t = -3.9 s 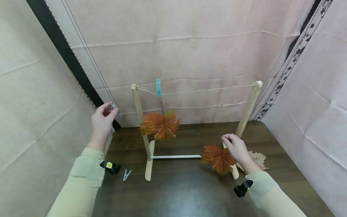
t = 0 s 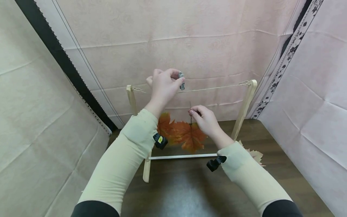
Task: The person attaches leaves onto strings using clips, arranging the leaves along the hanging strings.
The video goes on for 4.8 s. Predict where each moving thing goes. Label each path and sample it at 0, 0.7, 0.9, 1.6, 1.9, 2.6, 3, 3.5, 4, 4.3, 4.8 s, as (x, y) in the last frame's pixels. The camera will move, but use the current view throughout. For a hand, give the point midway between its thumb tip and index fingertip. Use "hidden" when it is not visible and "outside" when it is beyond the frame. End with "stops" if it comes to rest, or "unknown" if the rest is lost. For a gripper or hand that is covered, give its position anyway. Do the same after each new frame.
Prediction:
grey-blue clothespin: (182, 82) (185, 85) (186, 85) (188, 85) (189, 85) (188, 87) stops
orange maple leaf: (190, 136) (185, 129) (185, 129) (186, 127) stops
left hand: (182, 77) (185, 80) (186, 79) (188, 80) (189, 81) (187, 84) (187, 84) (182, 78) (173, 76) (165, 74) (147, 69)
right hand: (189, 112) (185, 104) (185, 102) (186, 100) (187, 100) (185, 101) (185, 103) (190, 103) (192, 103) (195, 103) (200, 105)

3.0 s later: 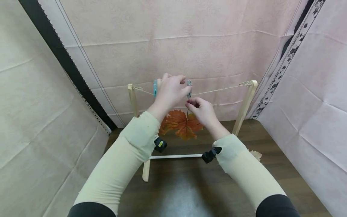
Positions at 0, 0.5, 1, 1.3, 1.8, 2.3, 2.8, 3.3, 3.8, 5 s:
left hand: (188, 84) (183, 78) (174, 75) (167, 73) (149, 68) (140, 72) (134, 81) (131, 89) (130, 99) (130, 117)
right hand: (186, 103) (190, 102) (193, 103) (196, 102) (201, 104) (205, 107) (207, 111) (208, 114) (210, 118) (214, 130)

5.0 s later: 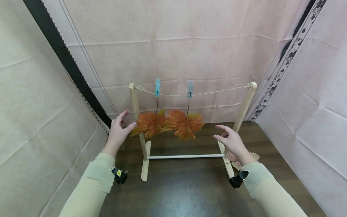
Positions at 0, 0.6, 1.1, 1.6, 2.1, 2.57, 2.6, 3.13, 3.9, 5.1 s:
left hand: (130, 116) (131, 126) (130, 133) (131, 140) (129, 147) (126, 153) (126, 153) (124, 158) (122, 170) (128, 176)
right hand: (214, 131) (216, 137) (216, 143) (217, 148) (218, 153) (219, 157) (219, 157) (219, 162) (218, 165) (220, 169)

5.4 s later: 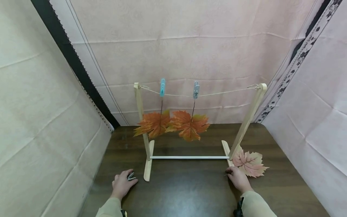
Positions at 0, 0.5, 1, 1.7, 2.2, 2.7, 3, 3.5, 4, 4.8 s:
grey-blue clothespin: (131, 177) (134, 175) (132, 169) (129, 158) (129, 152) (122, 142) (120, 135) (117, 123) (117, 114) (116, 101)
orange maple leaf with pale underside: (249, 163) (254, 176) (254, 177) (246, 173) (240, 170) (236, 168) (233, 168) (231, 166) (230, 165) (228, 163)
left hand: (134, 174) (137, 174) (133, 167) (130, 154) (127, 146) (119, 136) (116, 129) (114, 117) (113, 107) (111, 93)
right hand: (226, 174) (223, 174) (223, 167) (227, 155) (227, 148) (227, 144) (226, 142) (226, 139) (227, 136) (227, 133)

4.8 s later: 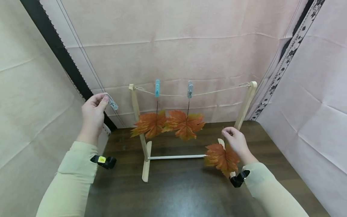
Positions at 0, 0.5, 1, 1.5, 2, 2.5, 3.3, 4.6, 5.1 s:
grey-blue clothespin: (112, 102) (115, 94) (125, 84) (146, 79) (168, 80) (181, 80) (201, 81) (218, 80) (218, 81)
orange maple leaf with pale underside: (223, 159) (221, 157) (219, 153) (219, 151) (217, 148) (216, 145) (213, 141) (213, 130) (213, 128)
left hand: (107, 95) (110, 87) (120, 77) (144, 74) (167, 74) (181, 74) (203, 75) (221, 80) (221, 79)
right hand: (222, 131) (221, 129) (221, 125) (221, 122) (219, 120) (218, 116) (216, 113) (216, 102) (215, 100)

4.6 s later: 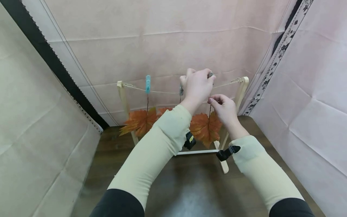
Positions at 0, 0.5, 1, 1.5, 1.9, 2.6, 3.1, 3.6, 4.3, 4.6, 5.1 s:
grey-blue clothespin: (210, 77) (210, 77) (212, 79) (213, 81) (214, 82) (216, 84) (217, 84) (218, 84) (217, 86) stops
orange maple leaf with pale underside: (206, 128) (205, 125) (205, 124) (205, 121) (209, 121) (211, 120) (210, 121) stops
left hand: (213, 76) (213, 75) (214, 77) (215, 78) (215, 81) (219, 78) (219, 76) (220, 78) (219, 82) stops
right hand: (208, 99) (207, 97) (208, 95) (211, 92) (212, 93) (216, 91) (215, 92) (215, 93) (213, 96) stops

